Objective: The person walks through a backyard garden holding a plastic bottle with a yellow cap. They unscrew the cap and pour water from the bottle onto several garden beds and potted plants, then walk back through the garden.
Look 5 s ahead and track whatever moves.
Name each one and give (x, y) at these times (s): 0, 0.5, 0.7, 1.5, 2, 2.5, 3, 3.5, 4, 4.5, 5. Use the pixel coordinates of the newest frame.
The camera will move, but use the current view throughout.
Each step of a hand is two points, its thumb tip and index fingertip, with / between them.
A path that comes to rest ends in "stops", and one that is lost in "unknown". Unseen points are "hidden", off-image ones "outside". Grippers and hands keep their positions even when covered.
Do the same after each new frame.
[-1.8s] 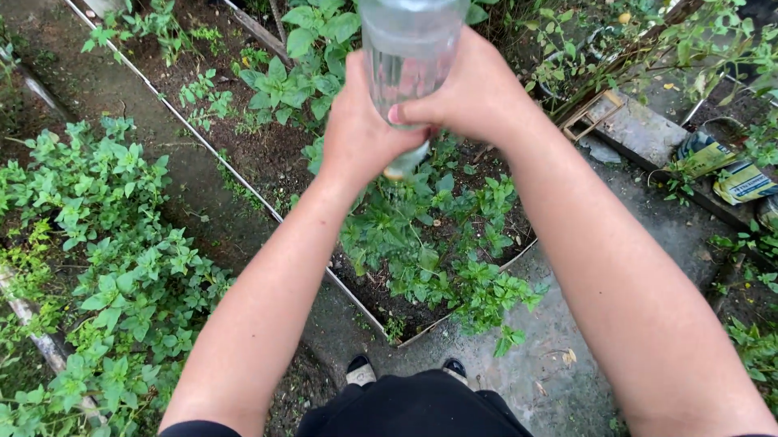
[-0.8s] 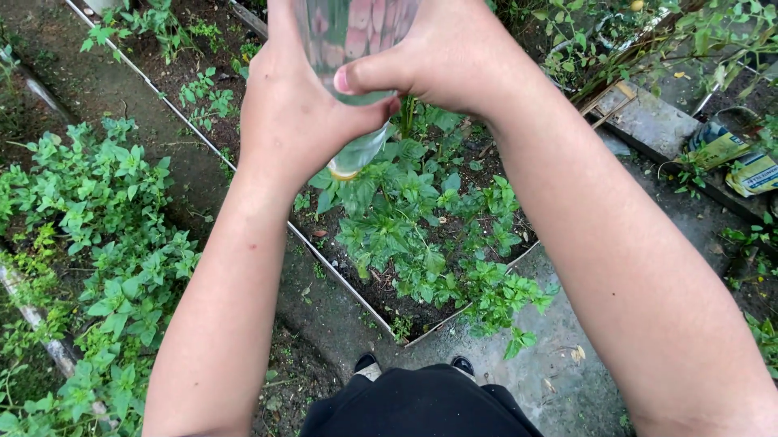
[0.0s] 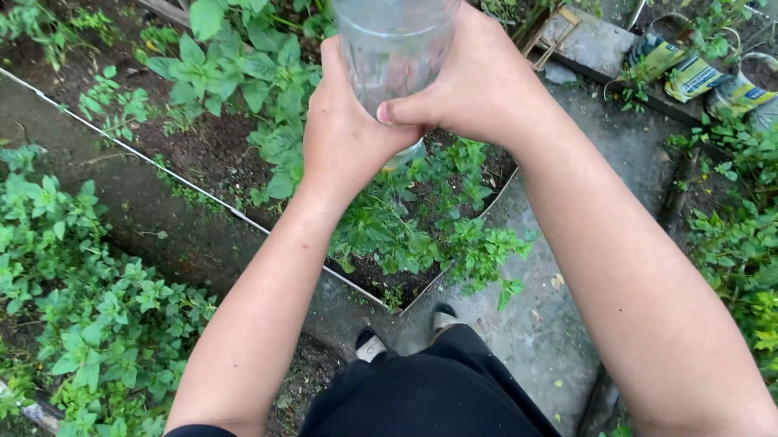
clear plastic bottle with yellow cap: (396, 61) (440, 48) (458, 39) (467, 82) (479, 58) (365, 5) outside outside outside outside outside
left hand: (419, 121)/(361, 42) (459, 99)/(400, 24) (476, 93)/(417, 21) (476, 160)/(411, 100) (488, 143)/(416, 88) (388, 53)/outside (253, 49)/outside (270, 69)/outside (262, 67)/outside (232, 52)/outside (186, 43)/outside
right hand: (398, 114)/(405, 21) (439, 94)/(450, 7) (459, 87)/outside (468, 159)/(454, 75) (473, 149)/(450, 52) (357, 45)/outside (219, 42)/outside (229, 52)/outside (222, 49)/outside (192, 28)/outside (150, 24)/outside

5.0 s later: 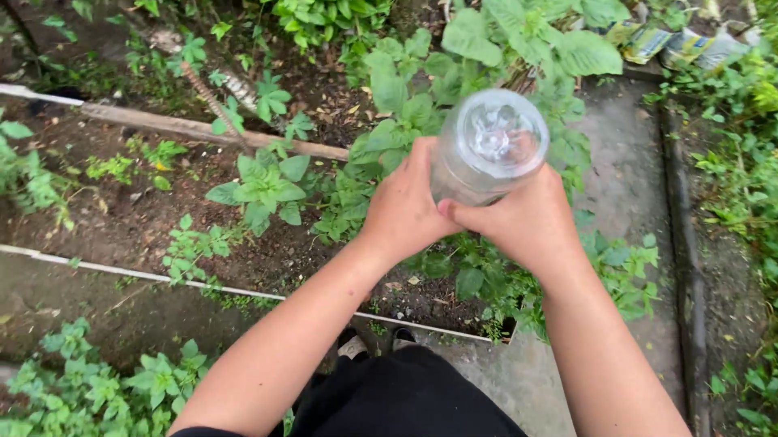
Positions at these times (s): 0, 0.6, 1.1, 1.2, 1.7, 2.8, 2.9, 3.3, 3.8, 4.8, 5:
clear plastic bottle with yellow cap: (484, 153) (415, 143) (331, 155) (326, 175) (298, 193) (328, 89) (323, 80) (309, 48) (298, 32) (294, 15) (296, 37)
left hand: (465, 209)/(442, 149) (408, 200)/(378, 142) (322, 208)/(304, 152) (317, 221)/(302, 165) (289, 236)/(280, 188) (330, 143)/(305, 87) (323, 136)/(298, 77) (311, 107)/(283, 51) (300, 84)/(281, 20) (298, 75)/(278, 11) (296, 94)/(281, 33)
right hand: (455, 210)/(480, 144) (394, 202)/(414, 133) (301, 206)/(333, 146) (295, 215)/(329, 162) (254, 225)/(301, 185) (308, 140)/(332, 73) (304, 132)/(324, 65) (291, 104)/(309, 32) (282, 76)/(311, 1) (273, 62)/outside (271, 78)/(300, 17)

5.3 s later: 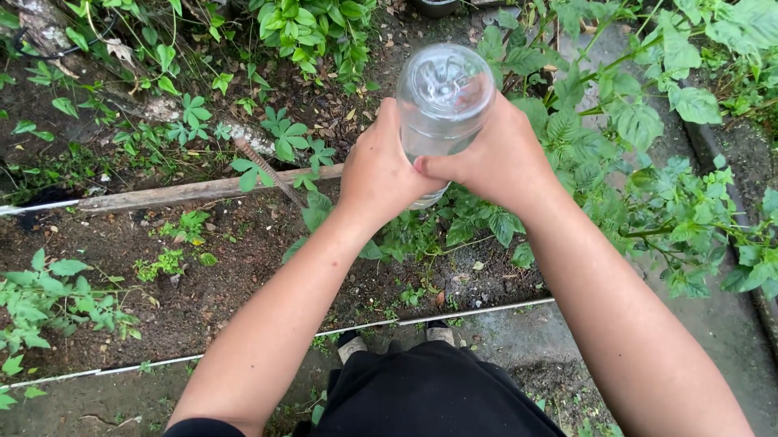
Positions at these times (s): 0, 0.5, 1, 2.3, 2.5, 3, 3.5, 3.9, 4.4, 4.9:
clear plastic bottle with yellow cap: (441, 115) (417, 135) (437, 105) (612, 113) (587, 105) (524, 100) (472, 93) (422, 72) (380, 74) (385, 34)
left hand: (444, 170)/(409, 117) (420, 188)/(384, 136) (456, 164)/(411, 103) (591, 169)/(566, 87) (569, 165)/(546, 82) (519, 160)/(485, 87) (476, 153)/(439, 77) (437, 133)/(402, 61) (392, 132)/(359, 67) (407, 96)/(369, 19)
right hand: (431, 166)/(447, 92) (409, 189)/(419, 112) (432, 165)/(447, 80) (577, 165)/(638, 62) (558, 160)/(609, 59) (504, 153)/(537, 55) (458, 144)/(484, 53) (414, 125)/(437, 30) (374, 122)/(385, 38) (382, 82)/outside

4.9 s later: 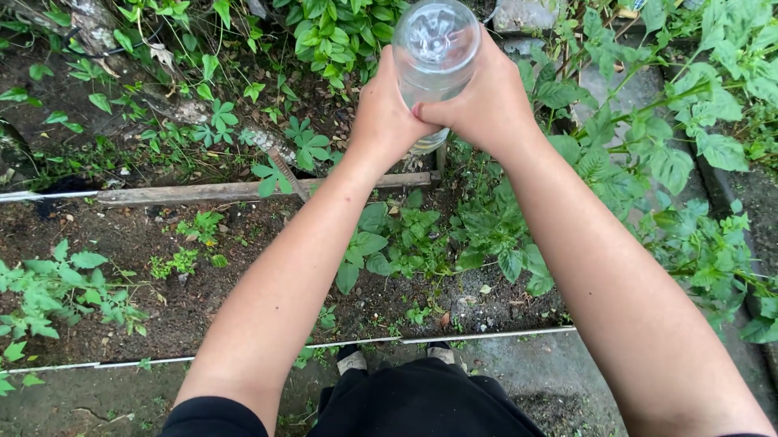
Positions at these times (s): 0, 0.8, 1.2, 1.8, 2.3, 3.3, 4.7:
clear plastic bottle with yellow cap: (433, 67) (355, 95) (327, 142) (303, 156) (256, 123) (315, 105) (292, 197)
left hand: (446, 125)/(418, 51) (374, 155)/(330, 86) (346, 191)/(301, 140) (322, 211)/(273, 158) (292, 177)/(231, 119) (350, 155)/(293, 99) (318, 244)/(266, 201)
right hand: (426, 111)/(446, 34) (352, 146)/(359, 68) (327, 189)/(323, 113) (304, 209)/(300, 136) (267, 176)/(254, 93) (319, 160)/(311, 76) (296, 252)/(291, 167)

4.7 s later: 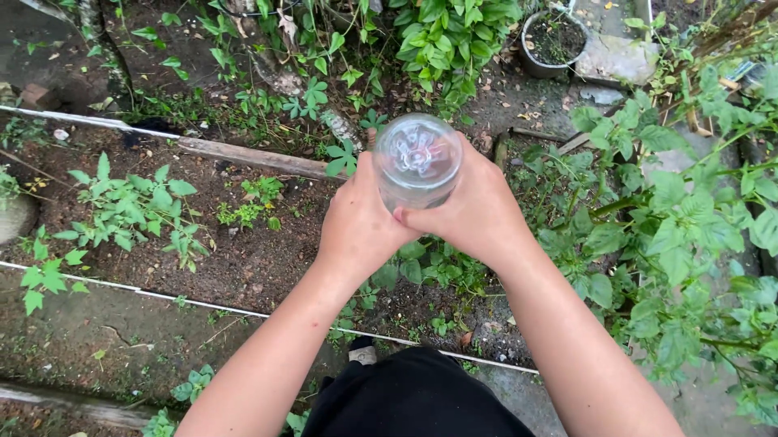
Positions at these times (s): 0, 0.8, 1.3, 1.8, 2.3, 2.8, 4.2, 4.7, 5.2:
clear plastic bottle with yellow cap: (417, 166) (342, 166) (337, 165) (388, 91) (399, 120) (344, 202) (295, 323) (247, 326) (246, 318)
left hand: (424, 215)/(389, 165) (355, 203)/(320, 161) (347, 203)/(315, 162) (406, 135)/(368, 85) (409, 163)/(375, 118) (349, 244)/(313, 203) (313, 357)/(253, 329) (278, 347)/(209, 328) (277, 336)/(209, 319)
right hand: (409, 215)/(425, 139) (335, 211)/(357, 146) (324, 206)/(346, 149) (380, 141)/(397, 61) (383, 170)/(408, 94) (330, 250)/(344, 176) (307, 381)/(287, 306) (267, 377)/(249, 306) (265, 367)/(241, 295)

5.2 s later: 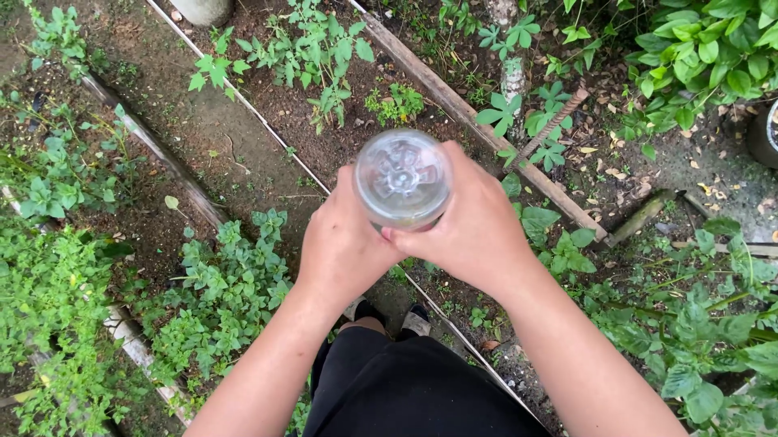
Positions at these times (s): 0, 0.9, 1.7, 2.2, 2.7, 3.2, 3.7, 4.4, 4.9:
clear plastic bottle with yellow cap: (402, 183) (517, 114) (517, 94) (522, 72) outside outside outside outside outside
left hand: (413, 218)/(376, 163) (502, 158)/(490, 93) (493, 132)/(498, 73) (495, 115)/(497, 52) (426, 19)/outside outside outside outside outside
right hand: (393, 235)/(411, 161) (489, 158)/(536, 86) (478, 127)/(536, 79) (475, 111)/(540, 49) (409, 3)/outside outside outside outside outside

